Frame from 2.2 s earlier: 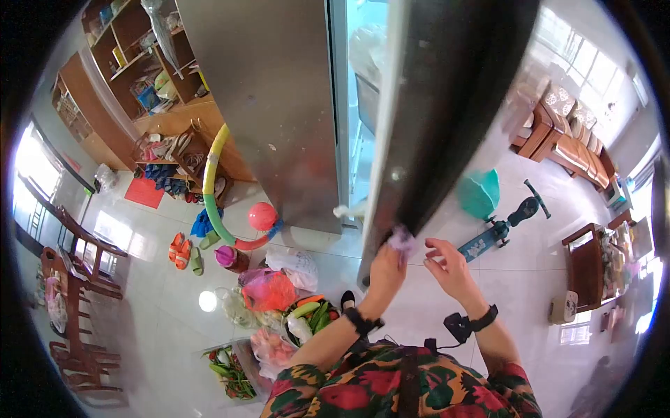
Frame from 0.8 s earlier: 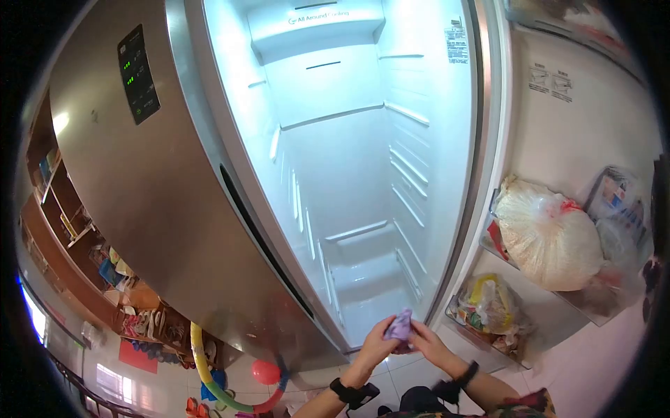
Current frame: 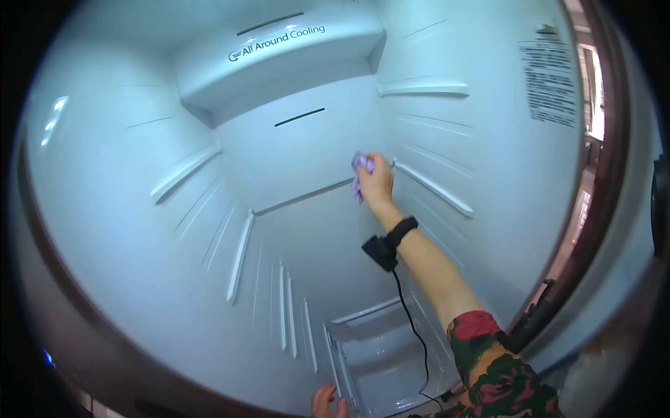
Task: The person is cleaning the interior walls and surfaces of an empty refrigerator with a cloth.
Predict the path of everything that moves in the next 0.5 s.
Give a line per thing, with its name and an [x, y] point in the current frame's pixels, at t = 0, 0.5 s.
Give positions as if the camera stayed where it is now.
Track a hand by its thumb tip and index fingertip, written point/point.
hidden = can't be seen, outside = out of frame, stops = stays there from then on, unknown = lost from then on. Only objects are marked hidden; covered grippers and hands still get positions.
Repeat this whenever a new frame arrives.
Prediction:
purple patterned cloth: [361, 172] [385, 166]
left hand: [340, 402]/[333, 392] [338, 372]/[332, 364]
right hand: [360, 152]/[368, 144] [387, 170]/[388, 152]

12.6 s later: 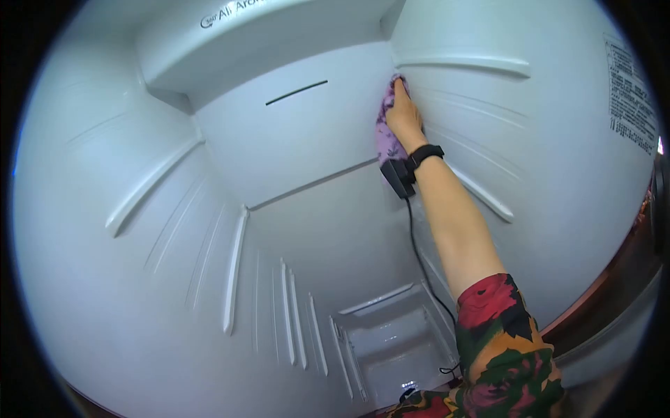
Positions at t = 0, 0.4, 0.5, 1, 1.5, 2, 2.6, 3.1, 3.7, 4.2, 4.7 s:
purple patterned cloth: hidden hidden hidden [342, 274] [353, 311] [509, 199] [435, 153] [438, 193] [454, 256] [419, 228] [419, 230]

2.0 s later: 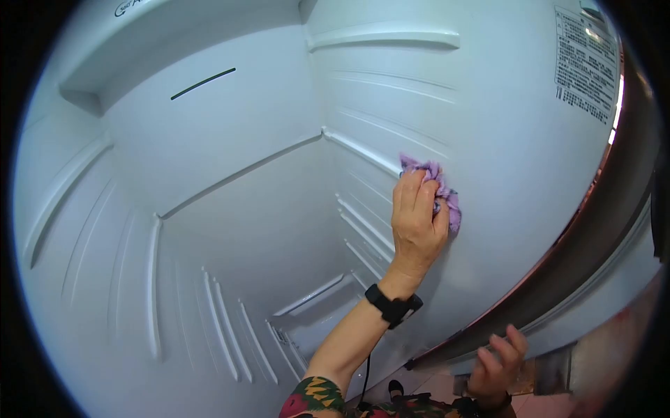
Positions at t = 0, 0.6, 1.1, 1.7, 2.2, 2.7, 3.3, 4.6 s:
purple patterned cloth: [433, 188] [348, 145] [355, 187] [380, 250] [340, 224] [340, 226] [338, 222] [306, 252]
left hand: [433, 191]/[429, 178] [353, 144]/[351, 140] [351, 187]/[341, 177] [367, 246]/[361, 242] [339, 217]/[340, 215] [337, 215]/[341, 216] [337, 217]/[335, 218] [313, 258]/[302, 253]
right hand: [488, 363]/[487, 357] [492, 339]/[491, 330] [471, 332]/[469, 325] [419, 289]/[417, 280] [495, 292]/[509, 276] [488, 287]/[501, 276] [482, 285]/[494, 273] [346, 280]/[346, 261]

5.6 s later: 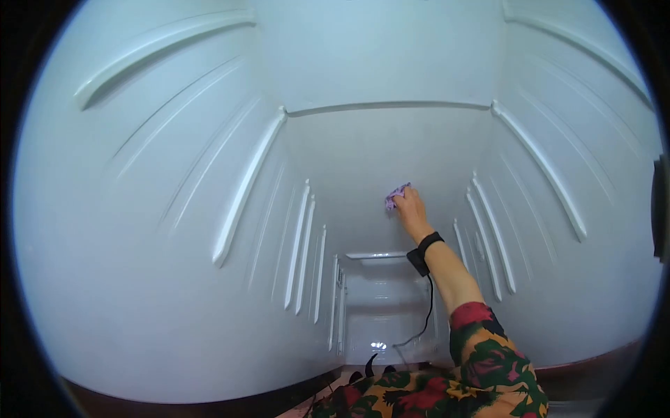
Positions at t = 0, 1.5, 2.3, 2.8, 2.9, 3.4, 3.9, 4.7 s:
purple patterned cloth: hidden [316, 180] [297, 258] [313, 218] [307, 256] [319, 205] [328, 237] [325, 281]

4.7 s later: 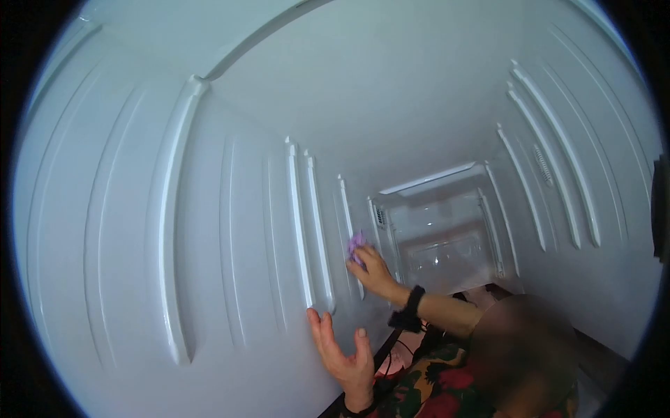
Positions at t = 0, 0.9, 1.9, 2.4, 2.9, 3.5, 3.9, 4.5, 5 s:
purple patterned cloth: [357, 248] [350, 196] [353, 218] [349, 192] [320, 166] [213, 158] [164, 335] [153, 97] [37, 156]
left hand: [356, 328]/[324, 312] [357, 329]/[325, 313] [358, 327]/[326, 310] [357, 328]/[325, 312] [359, 329]/[324, 313] [356, 351]/[342, 343] [357, 351]/[343, 345] [301, 386]/[267, 386] [261, 393]/[190, 386]
right hand: [356, 262]/[355, 252] [337, 177]/[342, 184] [345, 215]/[355, 209] [339, 175]/[343, 183] [315, 153]/[313, 146] [214, 187]/[187, 157] [176, 339]/[147, 332] [146, 86]/[137, 73] unknown

